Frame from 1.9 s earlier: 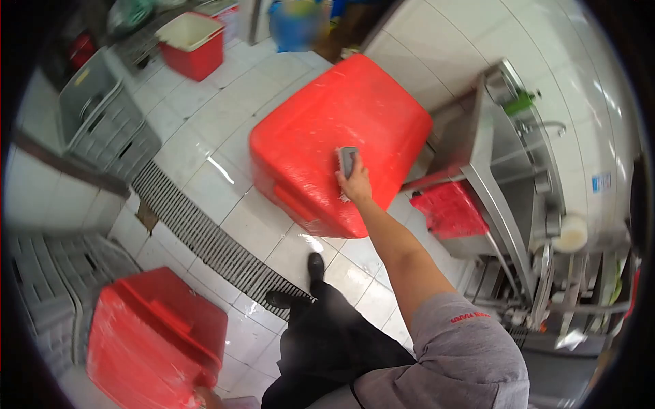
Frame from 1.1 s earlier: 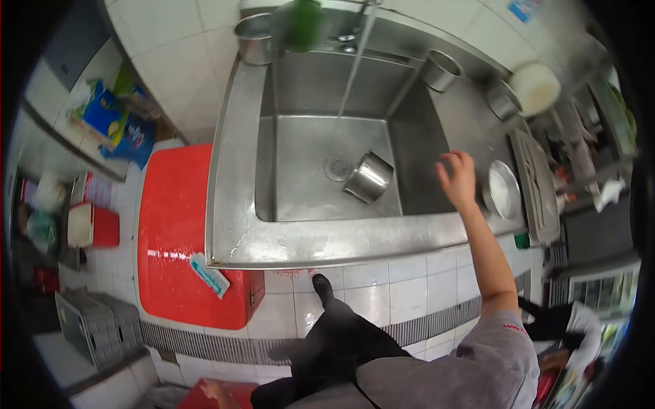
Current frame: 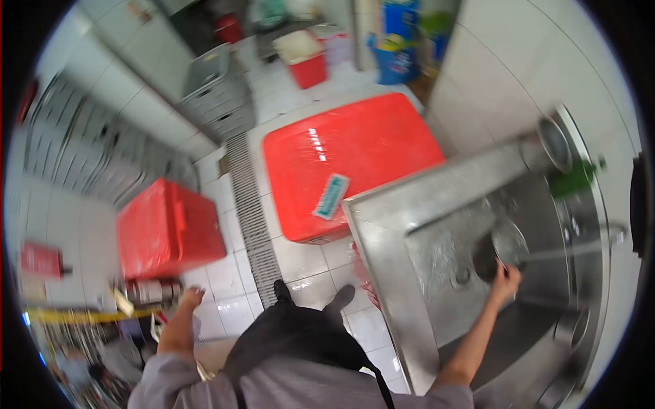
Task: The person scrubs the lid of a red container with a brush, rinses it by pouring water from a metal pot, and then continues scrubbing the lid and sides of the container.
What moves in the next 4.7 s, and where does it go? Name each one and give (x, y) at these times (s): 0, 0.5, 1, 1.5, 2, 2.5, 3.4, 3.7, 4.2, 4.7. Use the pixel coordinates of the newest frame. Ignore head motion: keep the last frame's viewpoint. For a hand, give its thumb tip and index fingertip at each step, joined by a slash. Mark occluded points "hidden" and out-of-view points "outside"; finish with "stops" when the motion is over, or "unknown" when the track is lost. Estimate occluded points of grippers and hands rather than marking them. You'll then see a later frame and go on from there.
grey scrub brush with teal and white bristles: (331, 196) (331, 196) (331, 196) (331, 196) (331, 196) (331, 196) (331, 196) (331, 196) (332, 187) (347, 197)
stainless steel pot: (499, 253) (389, 232) (143, 228) (123, 201) (144, 180) (243, 57) hidden hidden hidden hidden
left hand: (204, 292)/(201, 289) (237, 223)/(236, 222) (157, 211)/(156, 209) (149, 224)/(146, 227) (159, 241)/(151, 240) (165, 298)/(162, 306) (184, 322)/(177, 327) (180, 287)/(172, 288) (203, 202)/(203, 194) (282, 138)/(275, 130)
right hand: (499, 262)/(506, 267) (449, 269)/(475, 272) (152, 236)/(145, 223) (125, 224)/(123, 217) (143, 188)/(141, 174) (278, 57)/(297, 38) (517, 261)/(522, 260) (297, 158)/(306, 146) (322, 201)/(345, 186) (339, 204)/(361, 195)

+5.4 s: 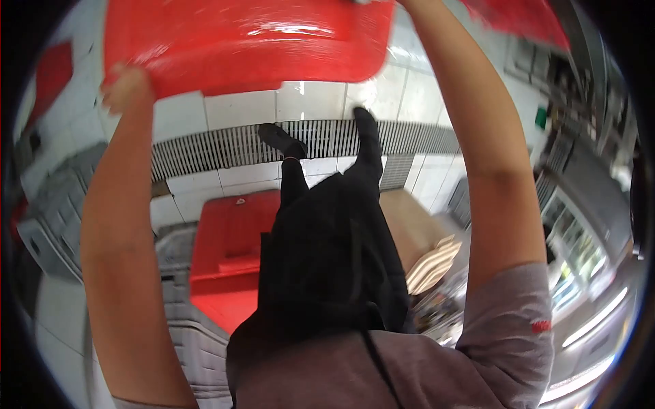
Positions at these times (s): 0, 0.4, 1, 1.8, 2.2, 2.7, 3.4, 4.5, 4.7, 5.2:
grey scrub brush with teal and white bristles: hidden hidden (200, 16) (141, 14) outside outside outside outside outside outside

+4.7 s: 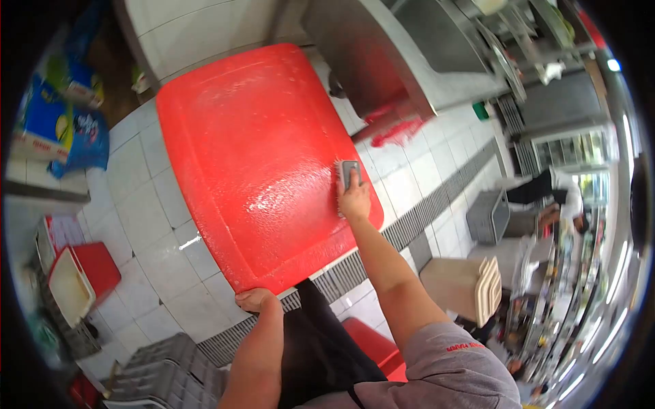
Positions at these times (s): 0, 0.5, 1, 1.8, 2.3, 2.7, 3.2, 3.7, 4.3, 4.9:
grey scrub brush with teal and white bristles: (349, 182) (358, 179) (365, 176) (319, 116) (290, 68) (359, 166) (367, 217) (361, 211) (349, 161) (350, 168)
left hand: (235, 294)/(241, 293) (221, 180)/(201, 164) unknown
right hand: (339, 182)/(354, 168) (347, 183)/(362, 173) (354, 178)/(370, 171) (308, 112)/(327, 115) (287, 76)/(304, 77) (360, 154)/(373, 167) (366, 209)/(383, 222) (362, 202)/(382, 212) (341, 160)/(354, 162) (351, 163)/(362, 162)

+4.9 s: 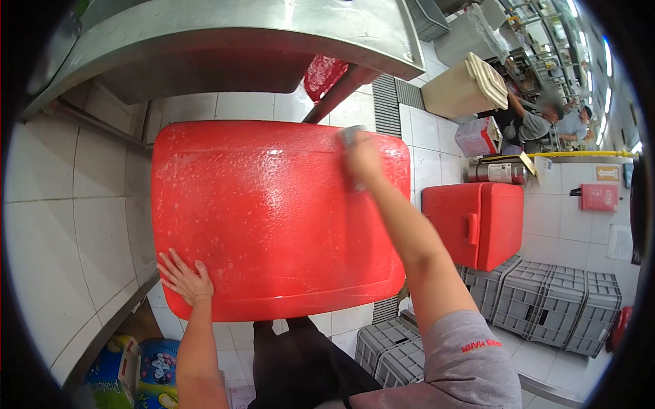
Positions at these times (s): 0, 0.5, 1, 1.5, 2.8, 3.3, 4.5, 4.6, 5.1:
grey scrub brush with teal and white bristles: (353, 153) (277, 158) (269, 167) (403, 224) (239, 158) (172, 141) (371, 198) (293, 185) (387, 270)
left hand: (194, 262)/(168, 248) (194, 261)/(169, 248) (193, 262)/(169, 248) (193, 263)/(169, 249) (195, 261)/(168, 246) (199, 263)/(170, 247) (198, 261)/(176, 242) stops
right hand: (349, 150)/(354, 136) (296, 154)/(294, 143) (281, 168)/(283, 158) (399, 212)/(412, 210) (243, 162)/(254, 147) (163, 148)/(173, 134) (363, 181)/(372, 186) (286, 186)/(294, 181) (376, 256)/(389, 255)

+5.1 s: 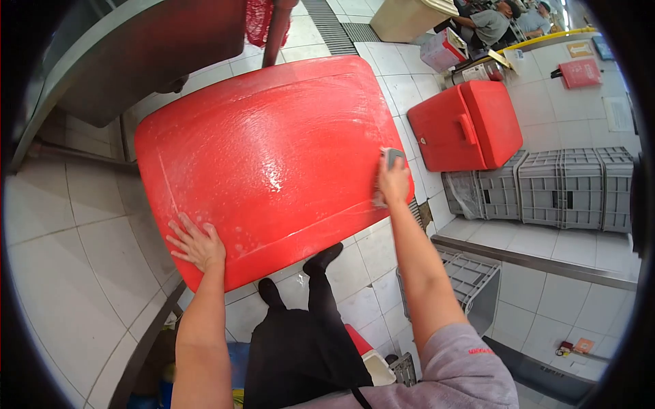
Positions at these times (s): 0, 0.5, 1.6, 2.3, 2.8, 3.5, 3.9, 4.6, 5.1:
grey scrub brush with teal and white bristles: (389, 172) (345, 197) (184, 270) (179, 246) (182, 258) (159, 200) (354, 94) (140, 124) (191, 90)
left hand: (204, 225)/(178, 214) (197, 249)/(176, 233) (182, 261)/(183, 254) (176, 266)/(177, 263) (178, 267)/(177, 263) (178, 268)/(177, 264) (178, 269)/(179, 267) (169, 262)/(178, 266) (169, 256)/(175, 261)
right hand: (372, 159)/(386, 157) (328, 196)/(339, 187) (188, 280)/(194, 264) (184, 252)/(181, 238) (192, 259)/(180, 249) (168, 201)/(162, 194) (336, 89)/(352, 87) (146, 136)/(145, 125) (193, 100)/(193, 94)

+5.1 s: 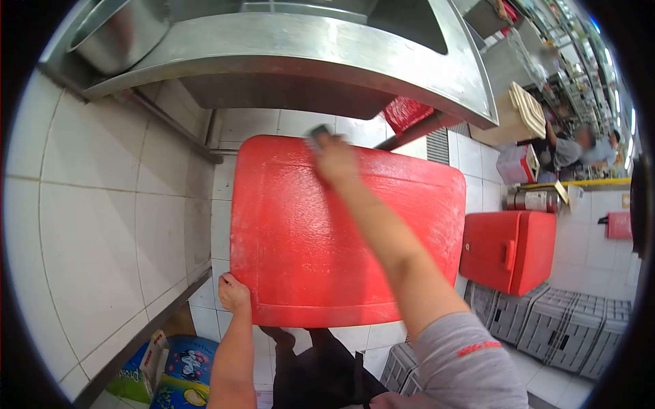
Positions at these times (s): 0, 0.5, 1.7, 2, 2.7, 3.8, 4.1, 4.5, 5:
grey scrub brush with teal and white bristles: (321, 143) (336, 169) (458, 255) (462, 204) (353, 292) (346, 325) (226, 294) (352, 297) (424, 285)
left hand: (228, 274)/(228, 277) (242, 267)/(224, 260) (238, 266)/(222, 259) (236, 266)/(222, 258) (242, 261)/(228, 248) (233, 278)/(241, 270) (226, 280)/(239, 272) (235, 274)/(232, 267) (233, 272)/(230, 267)
right hand: (320, 155)/(321, 148) (346, 176)/(350, 166) (455, 254)/(465, 244) (457, 214)/(465, 208) (341, 294)/(356, 288) (332, 311)/(339, 306) (225, 301)/(238, 292) (336, 288)/(350, 282) (417, 273)/(424, 274)

